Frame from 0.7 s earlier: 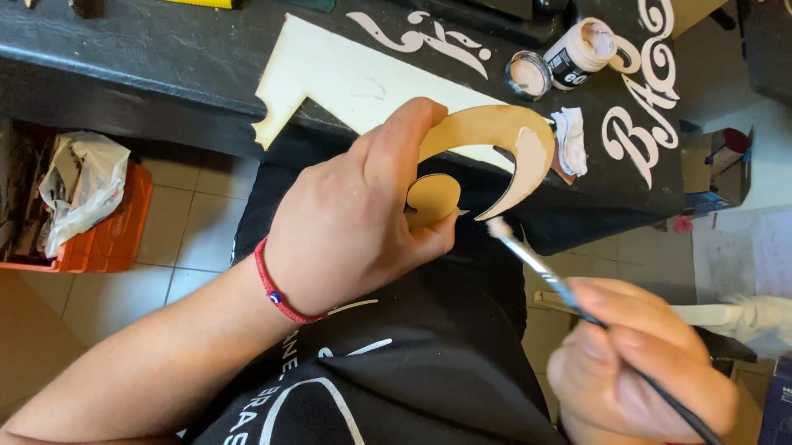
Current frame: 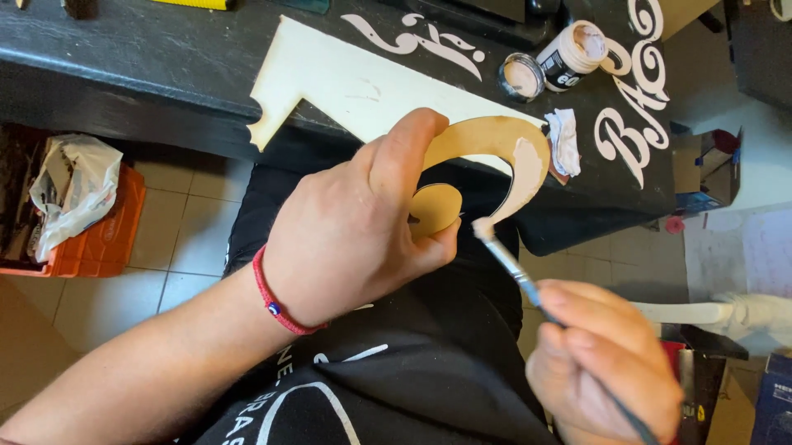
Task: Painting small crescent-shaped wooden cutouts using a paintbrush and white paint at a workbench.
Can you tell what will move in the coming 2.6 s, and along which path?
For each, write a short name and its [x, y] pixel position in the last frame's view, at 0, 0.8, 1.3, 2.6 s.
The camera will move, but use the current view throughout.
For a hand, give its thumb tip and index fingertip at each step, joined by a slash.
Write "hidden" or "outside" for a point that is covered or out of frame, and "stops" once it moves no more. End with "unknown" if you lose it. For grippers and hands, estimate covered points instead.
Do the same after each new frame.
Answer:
crescent-shaped wooden cutout: [490, 137] [486, 135] [478, 140] [452, 124]
blue-handled paintbrush: [559, 324] [570, 329] [567, 330] [606, 295]
left hand: [447, 224]/[432, 131] [451, 231]/[429, 130] [443, 225]/[421, 131] [421, 203]/[398, 122]
right hand: [555, 333]/[593, 340] [558, 331]/[598, 339] [561, 331]/[600, 341] [576, 282]/[609, 289]

